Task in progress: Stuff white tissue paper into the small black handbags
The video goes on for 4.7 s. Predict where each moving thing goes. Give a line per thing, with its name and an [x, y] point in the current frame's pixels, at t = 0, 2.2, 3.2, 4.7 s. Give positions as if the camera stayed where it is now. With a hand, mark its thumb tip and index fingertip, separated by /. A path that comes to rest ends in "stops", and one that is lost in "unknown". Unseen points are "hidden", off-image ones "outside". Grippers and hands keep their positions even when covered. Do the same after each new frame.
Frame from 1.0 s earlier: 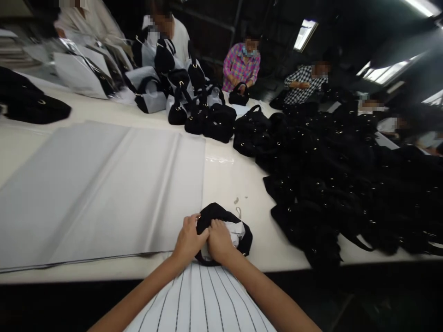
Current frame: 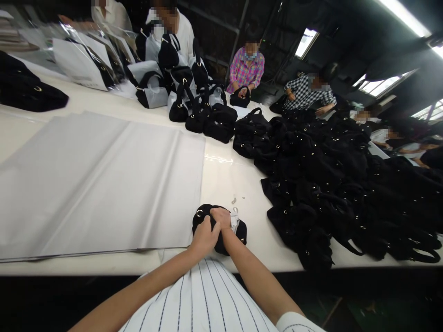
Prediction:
small black handbag with gold rings: [219, 229] [220, 238] [221, 243] [226, 240]
crumpled white tissue paper: [234, 220] hidden [215, 237] [223, 237]
left hand: [218, 223]/[215, 226] [207, 235]/[205, 223] [215, 220]/[221, 217] [224, 221]/[223, 220]

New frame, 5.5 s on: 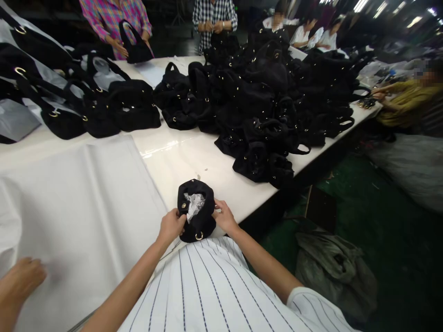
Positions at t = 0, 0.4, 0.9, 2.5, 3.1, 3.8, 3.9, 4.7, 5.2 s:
small black handbag with gold rings: [197, 210] [194, 208] [199, 205] [194, 212] [196, 207] [181, 214] [178, 217] [177, 218] [178, 213]
crumpled white tissue paper: [195, 204] [191, 203] [199, 205] [192, 216] [209, 210] hidden hidden hidden hidden
left hand: [183, 216]/[183, 217] [184, 209]/[179, 206] [191, 206]/[192, 203] [153, 221]/[156, 219] [175, 190]/[177, 199] [164, 207]/[173, 210] [161, 208]/[170, 208] [160, 216]/[169, 219] [156, 217]/[170, 214]

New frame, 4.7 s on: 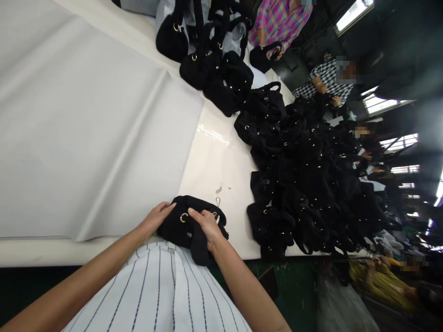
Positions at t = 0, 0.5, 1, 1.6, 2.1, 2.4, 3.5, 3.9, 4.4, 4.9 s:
small black handbag with gold rings: [192, 224] [197, 222] [202, 218] [201, 220] [202, 221] [209, 223] [215, 230] [215, 238] [213, 238] [211, 234]
crumpled white tissue paper: hidden hidden hidden hidden hidden [205, 218] [219, 222] [220, 226] [216, 227] [213, 227]
left hand: [177, 204]/[177, 208] [175, 202]/[184, 208] [185, 201]/[193, 204] [183, 200]/[188, 206] [183, 188]/[185, 187] [204, 202]/[206, 194] [218, 240]/[217, 223] [205, 247]/[204, 229] [212, 253]/[210, 234] [220, 260]/[213, 243]
right hand: [190, 207]/[191, 214] [209, 201]/[194, 210] [208, 216]/[206, 211] [209, 216]/[210, 212] [211, 212]/[207, 207] [246, 221]/[240, 213] [229, 241]/[233, 228] [246, 234]/[237, 221] [240, 225]/[230, 219] [236, 220]/[226, 221]

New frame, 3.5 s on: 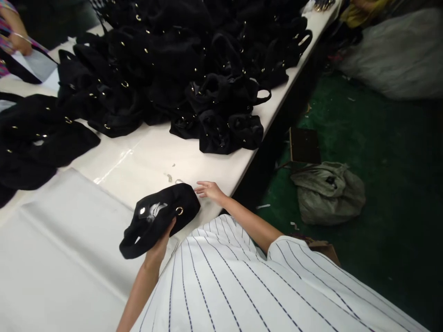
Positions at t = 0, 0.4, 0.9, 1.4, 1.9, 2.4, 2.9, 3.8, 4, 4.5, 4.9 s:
small black handbag with gold rings: [163, 217] [159, 224] [161, 224] [177, 214] [174, 207] [176, 211] [177, 212] [170, 222] [168, 224] [166, 225] [162, 228]
crumpled white tissue paper: [156, 211] [147, 219] [151, 221] [171, 211] [172, 209] [165, 215] [180, 213] [178, 223] [175, 224] [173, 225] hidden
left hand: [169, 218]/[164, 209] [155, 239]/[155, 228] [171, 229]/[168, 220] [190, 218]/[187, 214] [170, 234]/[170, 238] [174, 214]/[173, 218] [175, 212]/[171, 217] [174, 221]/[168, 226] [171, 223]/[166, 228] [164, 226]/[162, 231] [162, 227]/[160, 231]
right hand: [202, 193]/[196, 183] [178, 187]/[170, 188] [169, 190]/[166, 196] [189, 179]/[188, 188] [172, 191]/[171, 189] [174, 203]/[178, 202] [180, 202]/[179, 201] [174, 217]/[172, 216] [171, 216]/[170, 217] [169, 218]/[169, 218] [163, 223]/[163, 222]

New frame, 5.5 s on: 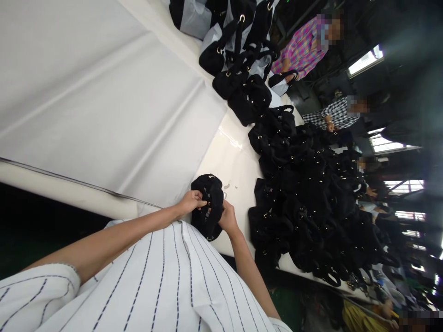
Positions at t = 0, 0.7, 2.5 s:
left hand: [209, 203]/[201, 201] [208, 199]/[202, 197] [211, 186]/[212, 182]

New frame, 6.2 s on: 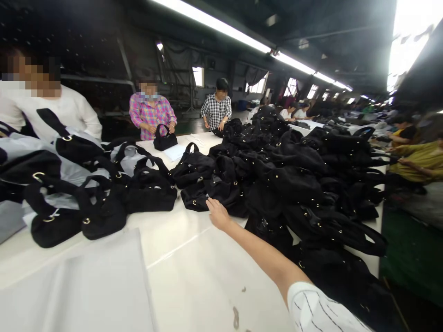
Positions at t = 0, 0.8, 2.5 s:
small black handbag with gold rings: [201, 196] [219, 329] outside
right hand: [213, 212]/[206, 203] [242, 309]/[240, 296] outside

